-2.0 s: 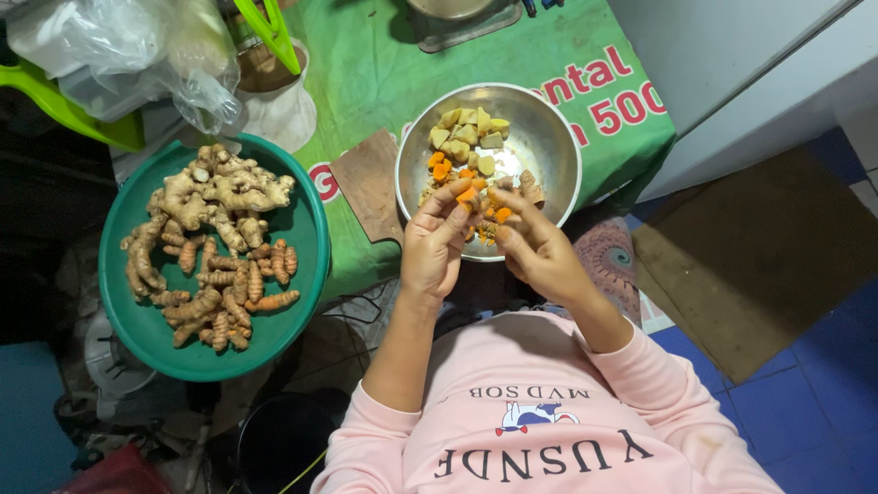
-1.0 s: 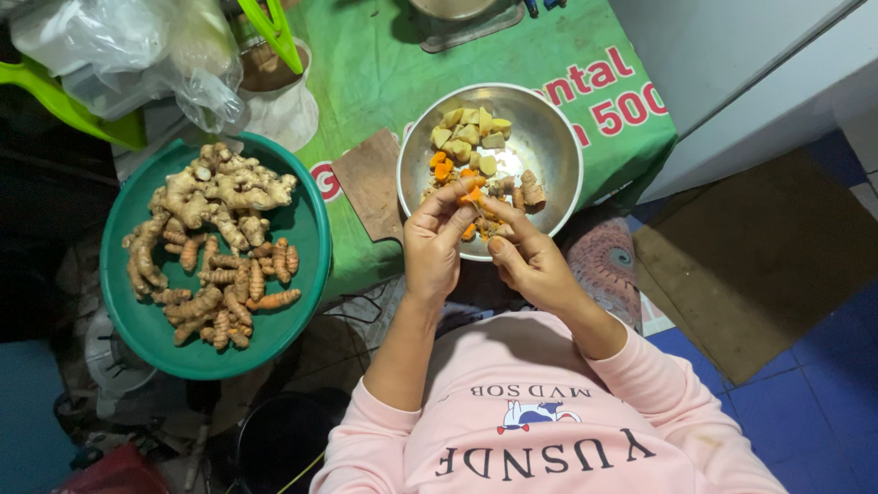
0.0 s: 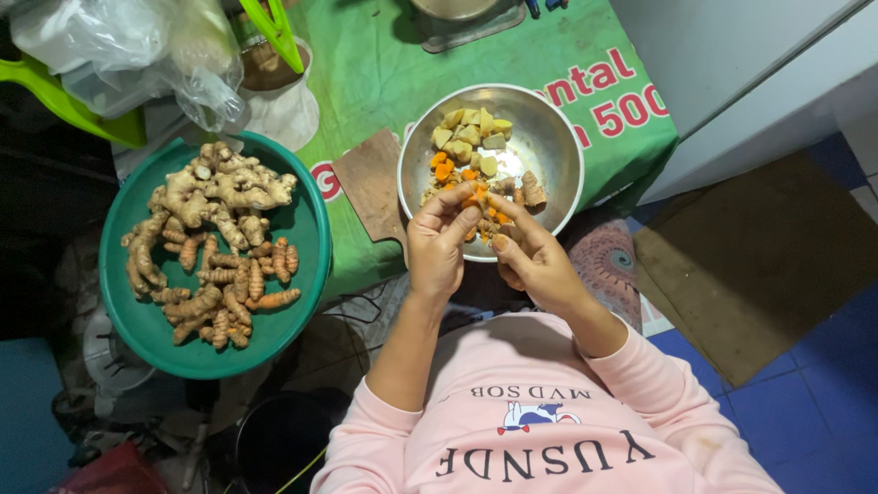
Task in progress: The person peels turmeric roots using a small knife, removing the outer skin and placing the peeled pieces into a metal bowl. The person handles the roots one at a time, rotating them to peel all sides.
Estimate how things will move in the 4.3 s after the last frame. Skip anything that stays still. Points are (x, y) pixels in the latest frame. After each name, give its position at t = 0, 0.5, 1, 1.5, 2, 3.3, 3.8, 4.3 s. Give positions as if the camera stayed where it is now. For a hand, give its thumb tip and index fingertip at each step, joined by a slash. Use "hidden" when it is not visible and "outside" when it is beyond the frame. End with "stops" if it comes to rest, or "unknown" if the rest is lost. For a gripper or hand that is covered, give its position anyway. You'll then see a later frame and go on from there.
small paring knife: (492, 214) (492, 209) (510, 213) (487, 225) (490, 223) (493, 213) (515, 200) hidden
right hand: (499, 241)/(491, 198) (495, 227)/(494, 190) (512, 212)/(497, 205) (493, 244)/(489, 199) (489, 239)/(485, 201) (495, 231)/(494, 199) (517, 196)/(510, 197) (503, 223)/(494, 188)

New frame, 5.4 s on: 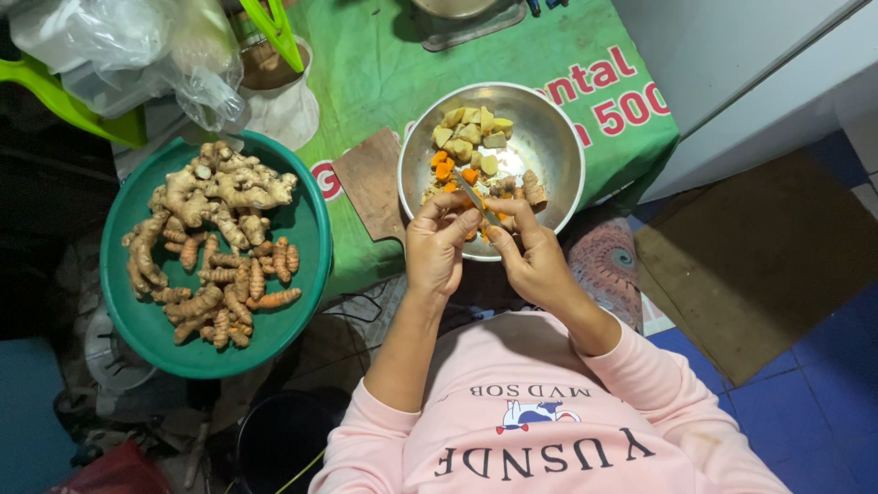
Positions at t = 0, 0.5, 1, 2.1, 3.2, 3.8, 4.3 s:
small paring knife: (488, 215) (489, 219) (515, 209) (486, 225) (488, 224) (493, 221) (511, 210)
peeled orange turmeric piece: (462, 213) (472, 208) (482, 204) (470, 198) (465, 209) (472, 216) (473, 204)
right hand: (490, 230)/(489, 206) (492, 234)/(487, 200) (523, 206)/(500, 197) (493, 243)/(485, 198) (492, 235)/(483, 201) (496, 235)/(487, 202) (524, 210)/(504, 209)

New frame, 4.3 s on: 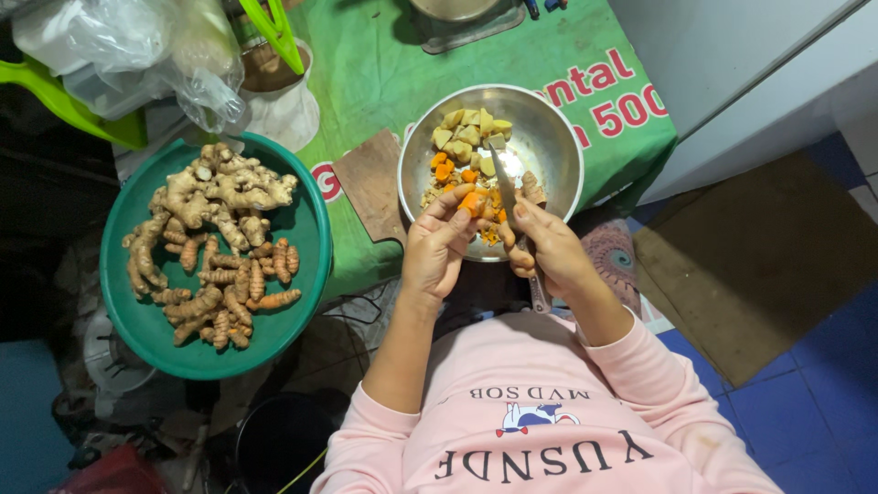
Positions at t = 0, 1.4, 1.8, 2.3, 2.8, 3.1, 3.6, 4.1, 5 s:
small paring knife: (510, 210) (481, 219) (487, 222) (489, 220) (509, 213) (502, 215) (489, 220) stops
right hand: (523, 210)/(503, 209) (488, 238)/(481, 200) (486, 236)/(482, 201) (495, 234)/(489, 199) (512, 207)/(500, 217) (503, 229)/(496, 191) (492, 237)/(489, 197) (504, 222)/(493, 203) (485, 236)/(483, 195)

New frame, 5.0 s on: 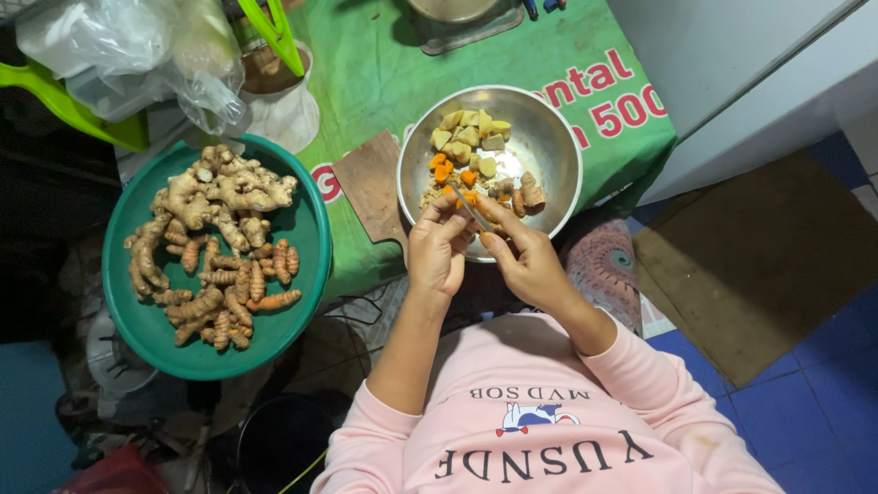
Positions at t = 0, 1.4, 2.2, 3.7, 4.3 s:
small paring knife: (484, 224) (509, 214) (529, 196) (521, 211) (525, 206)
peeled orange turmeric piece: (466, 199) (469, 206) (433, 185) hidden hidden
left hand: (462, 212)/(457, 197) (454, 206)/(463, 189) (441, 192)/(417, 164) (446, 207)/(437, 173) (443, 204)/(438, 169)
right hand: (483, 237)/(481, 196) (515, 212)/(500, 198) (528, 207)/(518, 194) (499, 213)/(501, 226) (505, 211)/(502, 214)

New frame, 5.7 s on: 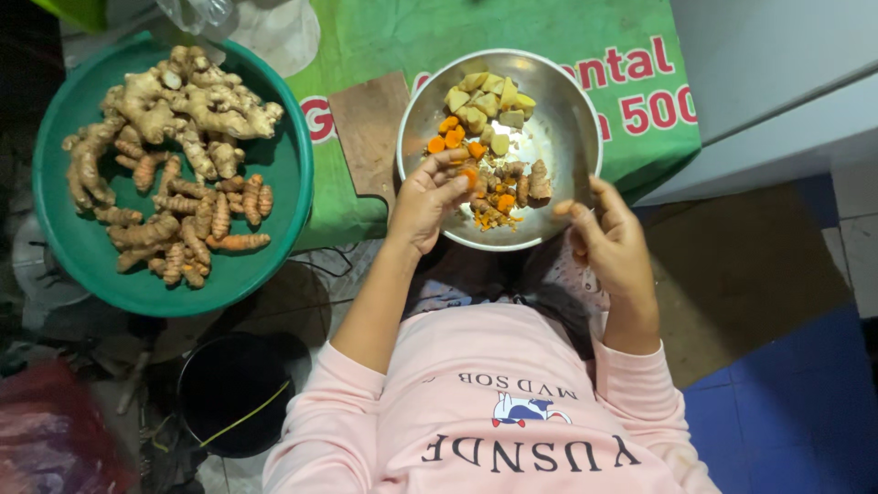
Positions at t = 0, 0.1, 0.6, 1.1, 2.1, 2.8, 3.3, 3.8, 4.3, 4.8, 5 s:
small paring knife: (597, 185) (601, 180) (600, 183) (561, 205) (552, 217) (581, 205) (544, 209) (506, 213) stops
round peeled turmeric chunk: (469, 176) (459, 176) (444, 168) (444, 168) (444, 168) (480, 172) hidden hidden hidden hidden hidden
thick unpeeled turmeric chunk: (539, 181) (539, 181) (516, 166) (495, 152) hidden hidden (489, 189) (483, 178) (477, 168) (471, 157) (471, 157)
left hand: (463, 181)/(463, 159) (459, 176)/(463, 158) (519, 199)/(544, 171) (484, 136)/(504, 145) (486, 169)/(496, 157) (479, 189)/(483, 161) (470, 182)/(465, 148) (480, 192)/(486, 151) (476, 202)/(483, 163) (478, 199)/(487, 168) (479, 199)/(487, 170)
right hand: (576, 206)/(575, 178) (592, 200)/(594, 170) (587, 203)/(588, 175) (538, 231)/(542, 200) (529, 243)/(543, 201) (586, 196)/(570, 166) (540, 207)/(535, 168) (509, 234)/(514, 189) (506, 243)/(509, 194) (506, 241)/(503, 201) (507, 239)/(504, 203)

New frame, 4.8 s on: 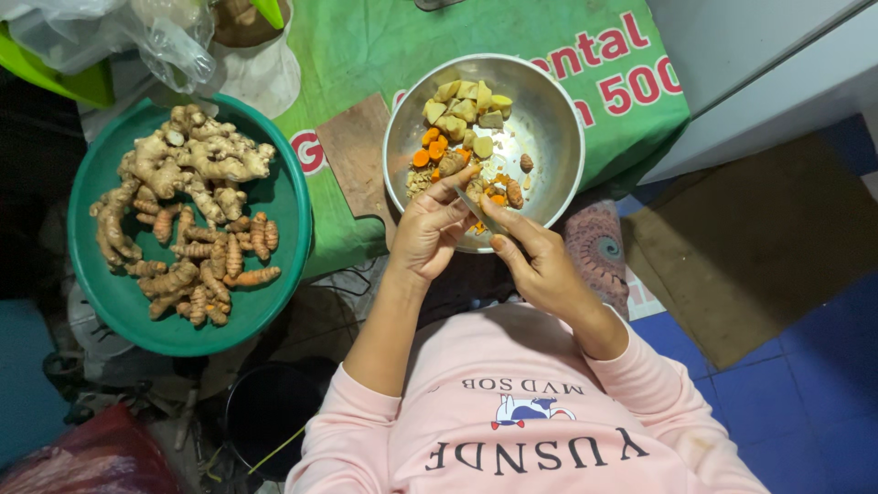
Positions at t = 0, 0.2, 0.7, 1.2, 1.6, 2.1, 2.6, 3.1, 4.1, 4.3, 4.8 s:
small paring knife: (487, 222) (486, 219) (531, 204) (522, 194) (514, 199) (504, 205) (475, 203) (477, 199) (487, 202) stops
small unpeeled turmeric piece: (473, 192) (476, 188) (465, 184) (472, 184) (483, 185) (496, 182) (465, 182) (471, 183) (477, 186) stops
left hand: (464, 202)/(471, 171) (465, 202)/(471, 173) (456, 190)/(456, 163) (459, 191)/(462, 164) (474, 195)/(476, 167) (490, 195)/(497, 158) (461, 199)/(465, 165) (464, 194)/(465, 170) (468, 198)/(476, 172) stops
right hand: (493, 240)/(484, 202) (495, 237)/(486, 203) (548, 184)/(508, 200) (544, 205)/(518, 187) (514, 223)/(502, 190) (514, 234)/(514, 184) (489, 232)/(480, 192) (487, 219)/(482, 193) (493, 219)/(489, 179) (490, 219)/(483, 183) (499, 220)/(490, 180)

